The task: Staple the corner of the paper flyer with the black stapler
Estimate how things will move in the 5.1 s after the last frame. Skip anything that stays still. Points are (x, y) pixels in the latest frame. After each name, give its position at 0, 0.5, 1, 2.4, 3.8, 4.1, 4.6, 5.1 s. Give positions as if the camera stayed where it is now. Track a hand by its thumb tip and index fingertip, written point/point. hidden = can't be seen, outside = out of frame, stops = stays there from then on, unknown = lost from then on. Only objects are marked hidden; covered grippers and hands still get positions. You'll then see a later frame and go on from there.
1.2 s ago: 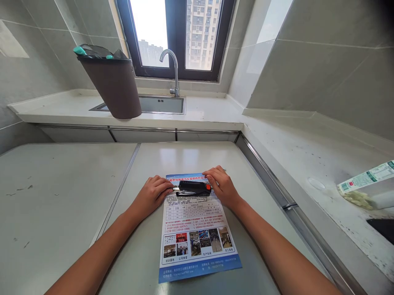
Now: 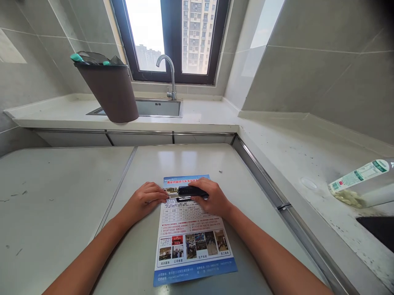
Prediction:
black stapler: (192, 193) (192, 194) (183, 207) (209, 174) (199, 191) stops
blue and white paper flyer: (191, 225) (191, 225) (191, 225) (171, 217) stops
left hand: (164, 200)/(169, 200) (166, 201)/(171, 202) (172, 207)/(171, 201) (151, 182)/(158, 179) stops
right hand: (192, 198)/(188, 187) (192, 199)/(189, 187) (181, 211)/(177, 203) (211, 177)/(210, 170) (201, 179)/(204, 192) stops

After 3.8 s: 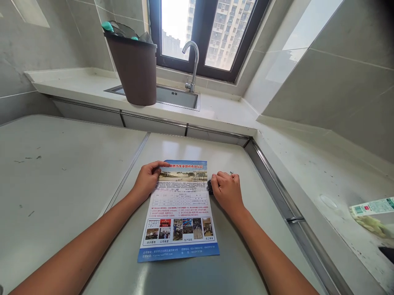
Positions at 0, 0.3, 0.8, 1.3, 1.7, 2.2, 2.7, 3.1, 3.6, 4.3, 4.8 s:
black stapler: (211, 187) (210, 186) (211, 186) (210, 187) (210, 187) (213, 186) (216, 185) (220, 183) (222, 174) (189, 200) (223, 210)
blue and white paper flyer: (182, 206) (181, 205) (181, 205) (182, 205) (182, 205) (181, 205) (179, 209) (179, 209) (180, 208) (187, 217) (222, 226)
right hand: (214, 175)/(216, 188) (214, 175)/(216, 189) (215, 176)/(217, 190) (214, 176)/(216, 190) (213, 177)/(215, 190) (210, 179)/(212, 184) (220, 172)/(222, 184) (217, 187)/(221, 183) (223, 178)/(223, 177) (190, 206)/(195, 205) (231, 220)/(229, 217)

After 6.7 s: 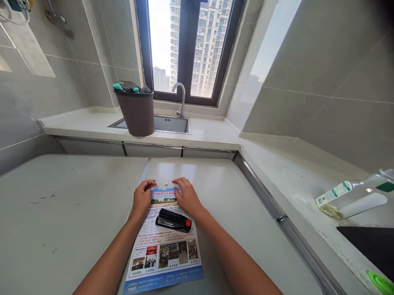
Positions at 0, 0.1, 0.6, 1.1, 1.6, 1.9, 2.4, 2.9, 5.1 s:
black stapler: (174, 220) (174, 220) (172, 218) (173, 219) (173, 219) (183, 206) (182, 200) (188, 202) hidden
left hand: (152, 190)/(155, 185) (152, 191)/(156, 185) (152, 193)/(158, 187) (153, 193)/(159, 187) (152, 194)/(157, 187) (149, 191)/(155, 187) (163, 184)/(170, 189) (155, 183)/(156, 185) unknown
right hand: (177, 191)/(171, 186) (179, 201)/(176, 199) (181, 224)/(176, 215) (186, 215)/(181, 210) (177, 225)/(174, 209) (185, 211)/(182, 202) (190, 209)/(179, 203) (191, 206)/(187, 199) unknown

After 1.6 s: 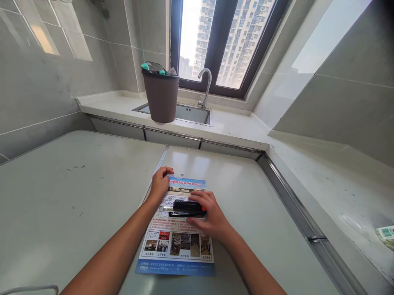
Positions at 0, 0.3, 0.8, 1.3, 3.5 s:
black stapler: (187, 209) (199, 197) (199, 191) (206, 195) hidden
left hand: (167, 179)/(173, 173) (165, 176)/(172, 173) (179, 171)/(187, 178) (172, 169)/(173, 171) unknown
right hand: (191, 215)/(189, 199) (201, 203)/(199, 193) (207, 202)/(196, 194) (209, 199)/(205, 191) unknown

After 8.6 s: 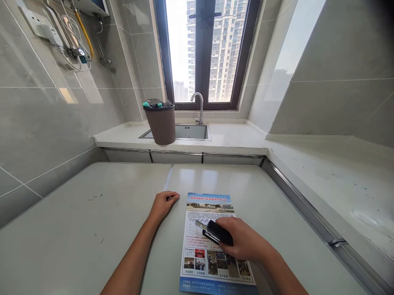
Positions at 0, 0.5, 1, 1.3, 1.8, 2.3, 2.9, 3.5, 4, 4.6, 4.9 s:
black stapler: (217, 234) (217, 234) (217, 237) (217, 237) (217, 236) (218, 224) (216, 211) (216, 212) (211, 224) (190, 245) (211, 230)
blue and white paper flyer: (213, 239) (213, 239) (213, 239) (213, 239) (213, 239) (213, 239) (213, 239) (213, 239) (213, 239) (202, 258) (221, 247)
silver staple strip: hidden hidden (170, 198) (173, 193) (169, 193) (182, 199) (201, 207) (201, 209) hidden hidden hidden
left hand: (178, 196)/(179, 196) (179, 197)/(180, 197) (178, 197)/(177, 200) (171, 194)/(175, 190) (172, 193)/(174, 190) (191, 199)/(194, 196) (202, 208)/(203, 209) (197, 212)/(201, 214) (200, 220)/(199, 215) (175, 198)/(180, 199) (176, 197)/(180, 196)
right hand: (224, 244)/(223, 239) (225, 246)/(224, 240) (226, 247)/(224, 242) (225, 248)/(224, 241) (226, 247)/(224, 240) (223, 233)/(217, 221) (220, 215)/(213, 205) (219, 217)/(213, 206) (211, 227)/(206, 217) (195, 254)/(188, 239) (214, 237)/(209, 228)

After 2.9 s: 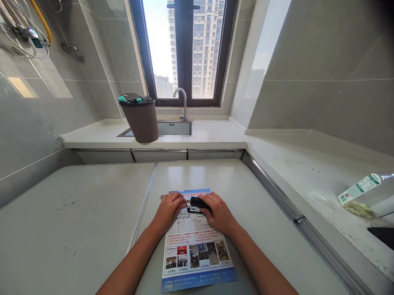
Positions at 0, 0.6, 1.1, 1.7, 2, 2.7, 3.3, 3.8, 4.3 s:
black stapler: (199, 205) (199, 206) (194, 217) (173, 241) (194, 223) (196, 213) (196, 211) (200, 211) (200, 211)
blue and white paper flyer: (195, 234) (195, 234) (195, 234) (187, 251) (205, 238) stops
left hand: (186, 204)/(187, 205) (180, 208)/(185, 209) (184, 216)/(183, 211) (158, 197)/(164, 197) (160, 196)/(164, 194) (179, 208)/(185, 209) (180, 208)/(185, 209) (185, 222)/(185, 213) (186, 221)/(186, 214)
right hand: (203, 208)/(196, 199) (202, 210)/(196, 200) (194, 220)/(189, 211) (178, 249)/(171, 236) (197, 229)/(192, 222) (198, 217)/(192, 207) (202, 201)/(197, 200) (215, 207)/(213, 204) (212, 204)/(213, 200)

